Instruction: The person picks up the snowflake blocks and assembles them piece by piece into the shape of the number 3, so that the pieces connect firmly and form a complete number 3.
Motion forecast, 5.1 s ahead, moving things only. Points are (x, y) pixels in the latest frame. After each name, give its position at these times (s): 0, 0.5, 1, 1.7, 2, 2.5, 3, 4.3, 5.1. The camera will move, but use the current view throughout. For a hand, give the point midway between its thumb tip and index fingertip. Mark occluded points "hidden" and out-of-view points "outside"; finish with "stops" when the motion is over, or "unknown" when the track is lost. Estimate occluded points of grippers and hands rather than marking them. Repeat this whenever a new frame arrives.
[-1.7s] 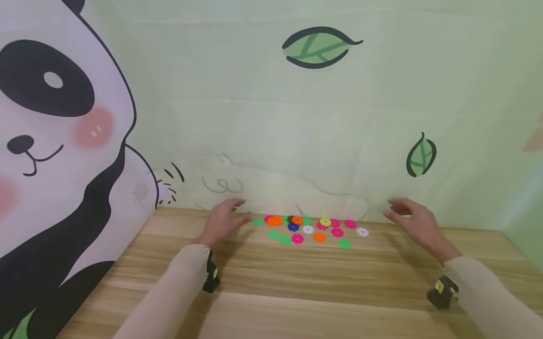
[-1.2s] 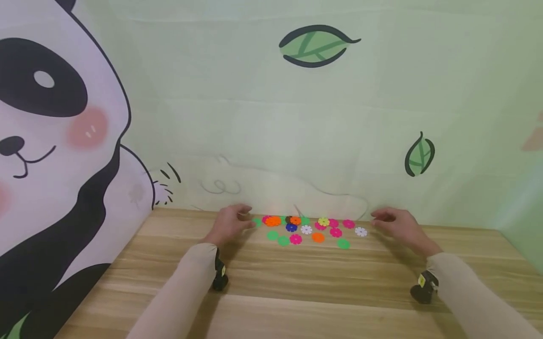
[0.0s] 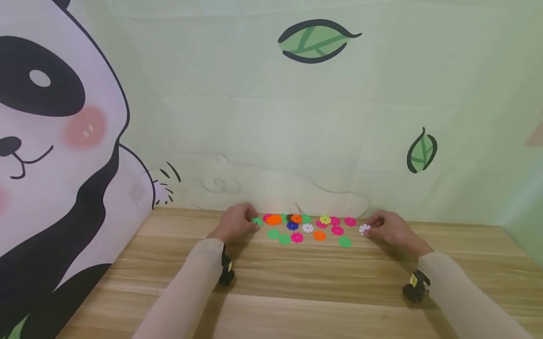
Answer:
green snowflake block: (257, 221) (277, 226) (292, 229) (300, 238) stops
white snowflake block: (365, 230) (356, 222) (336, 223) (316, 232) (317, 234) (314, 236) (313, 238) (300, 228) (301, 228)
left hand: (256, 219) (273, 220) (286, 222) (293, 229) (295, 230) stops
right hand: (355, 225) (347, 218) (330, 218) (313, 228) (314, 229) (313, 234) (311, 235) (325, 217) (336, 236)

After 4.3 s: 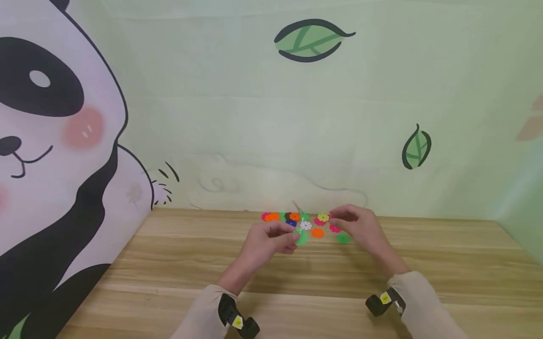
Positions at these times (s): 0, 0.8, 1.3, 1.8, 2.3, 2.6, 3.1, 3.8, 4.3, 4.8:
green snowflake block: (300, 236) (301, 236) (300, 236) (296, 232) (293, 224) (298, 219) (301, 219) (300, 220) (296, 219) (289, 223)
white snowflake block: (299, 225) (299, 224) (299, 224) (292, 219) (288, 212) (292, 208) (295, 207) (292, 209) (293, 207) (292, 211)
green snowflake block: (343, 238) (342, 238) (343, 238) (328, 227) (312, 225) (313, 221) (311, 221) (310, 223) (303, 228) (286, 234)
left hand: (293, 230) (292, 230) (292, 230) (288, 227) (286, 219) (290, 214) (293, 214) (292, 216) (288, 212) (283, 213)
right hand: (323, 214) (334, 233) (335, 233) (323, 224) (309, 224) (311, 221) (308, 221) (306, 223) (298, 227) (318, 212)

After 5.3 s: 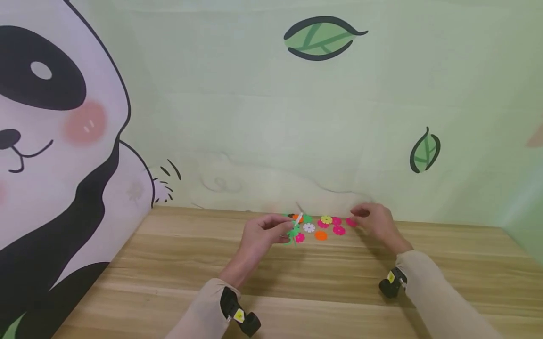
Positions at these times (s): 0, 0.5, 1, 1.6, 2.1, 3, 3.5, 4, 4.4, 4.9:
green snowflake block: (294, 231) (294, 231) (293, 233) (298, 237) (298, 237) (299, 242) (299, 242) (304, 247) (305, 252) (296, 251)
white snowflake block: (299, 219) (299, 220) (298, 221) (302, 225) (305, 228) (305, 232) (305, 231) (306, 235) (305, 241) (292, 239)
green snowflake block: (291, 239) (292, 240) (293, 242) (300, 247) (298, 246) (297, 251) (299, 251) (310, 257) (315, 260) (308, 257)
pink snowflake block: (351, 221) (352, 224) (348, 223) (321, 217) (315, 218) (311, 224) (309, 223) (307, 224) (303, 230) (291, 230)
left hand: (289, 220) (289, 221) (287, 221) (291, 227) (292, 228) (294, 230) (293, 230) (295, 230) (295, 228) (286, 227)
right hand: (341, 213) (340, 220) (339, 215) (315, 208) (308, 211) (305, 218) (304, 215) (305, 217) (300, 221) (304, 215)

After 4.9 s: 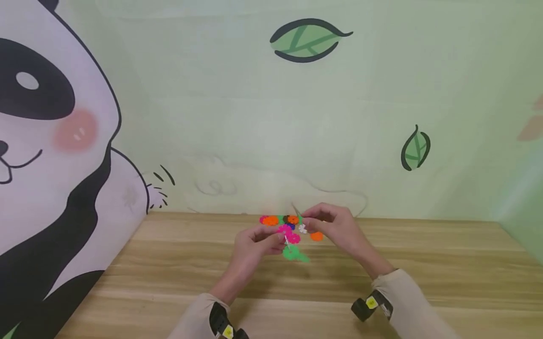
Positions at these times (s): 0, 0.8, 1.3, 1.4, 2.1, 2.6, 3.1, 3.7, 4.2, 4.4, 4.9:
green snowflake block: (291, 252) (287, 258) (280, 257) (277, 257) (275, 257) (277, 259) (278, 260) (280, 261) (284, 263) (285, 264) (289, 269)
white snowflake block: (287, 241) (282, 247) (275, 246) (273, 246) (271, 246) (273, 248) (275, 249) (277, 250) (280, 251) (282, 252) (287, 257)
green snowflake block: (303, 258) (298, 263) (291, 263) (288, 262) (286, 263) (287, 264) (289, 266) (290, 267) (294, 270) (296, 272) (299, 278)
pink snowflake block: (285, 232) (280, 238) (273, 238) (271, 237) (269, 237) (270, 238) (272, 239) (274, 240) (278, 241) (281, 242) (287, 245)
pink snowflake block: (263, 219) (263, 219) (263, 219) (263, 219) (270, 226) (282, 231) (294, 236) (298, 232) (305, 214) (309, 215) (303, 226)
orange snowflake block: (271, 221) (271, 221) (271, 221) (271, 221) (273, 224) (294, 232) (299, 232) (313, 243) stops
pink snowflake block: (294, 238) (294, 238) (294, 238) (294, 238) (294, 238) (296, 246) stops
blue snowflake block: (290, 226) (290, 226) (290, 226) (290, 226) (300, 235) (307, 241) (311, 243) (308, 240) stops
orange snowflake block: (316, 236) (316, 236) (316, 236) (316, 236) (321, 240) (324, 242) stops
left hand: (280, 229) (275, 235) (269, 235) (268, 235) (264, 235) (267, 236) (268, 236) (269, 237) (273, 239) (275, 239) (281, 239)
right hand: (298, 217) (284, 204) (270, 211) (268, 213) (269, 223) (287, 230) (292, 232) (295, 228) (301, 213) (303, 213) (300, 222)

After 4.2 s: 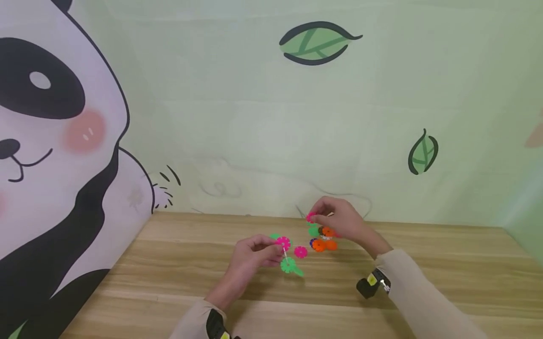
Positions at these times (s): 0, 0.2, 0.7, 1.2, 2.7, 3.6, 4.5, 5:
green snowflake block: (288, 266) (290, 267) (294, 271) (298, 277) (293, 278) (309, 277) stops
white snowflake block: (285, 253) (287, 254) (293, 259) (297, 263) (293, 263) (301, 268) stops
green snowflake block: (299, 272) (301, 274) (305, 281) (310, 287) (303, 288) (321, 280) stops
pink snowflake block: (283, 243) (286, 244) (293, 247) (297, 249) (295, 249) (296, 259) stops
pink snowflake block: (311, 217) (315, 218) (310, 228) (305, 237) (300, 240) (297, 246) stops
left hand: (278, 241) (280, 241) (286, 242) (290, 243) (288, 243) (289, 248) stops
right hand: (306, 215) (308, 215) (306, 224) (302, 232) (298, 236) (291, 235) (310, 239) (316, 236)

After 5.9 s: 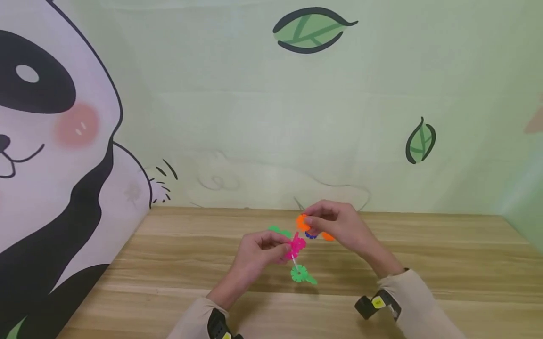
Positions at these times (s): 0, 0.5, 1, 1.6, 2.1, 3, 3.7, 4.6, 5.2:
green snowflake block: (299, 274) (299, 274) (299, 274) (302, 267) (308, 266) (302, 269) (302, 270) (306, 283) (307, 288)
white snowflake block: (294, 263) (295, 263) (294, 263) (295, 257) (301, 262) (293, 263) (294, 265) (297, 274) (297, 277)
green snowflake block: (311, 280) (312, 280) (311, 281) (315, 270) (320, 265) (314, 267) (315, 268) (320, 284) (322, 289)
pink snowflake block: (291, 252) (291, 253) (291, 252) (290, 250) (292, 255) (285, 256) (285, 257) (288, 266) (289, 268)
pink snowflake block: (295, 239) (296, 241) (295, 241) (293, 238) (291, 243) (283, 245) (284, 247) (287, 253) (288, 255)
orange snowflake block: (304, 222) (300, 228) (297, 229) (294, 227) (291, 233) (281, 234) (282, 236) (287, 242) (288, 244)
pink snowflake block: (300, 243) (300, 243) (300, 243) (300, 243) (300, 243) (300, 243) (300, 244) (299, 227) (295, 231)
left hand: (287, 240) (287, 240) (286, 240) (285, 238) (284, 231) (275, 232) (275, 232) (281, 233) (283, 234)
right hand: (300, 216) (295, 221) (293, 222) (294, 220) (289, 225) (296, 225) (295, 237) (297, 221) (294, 225)

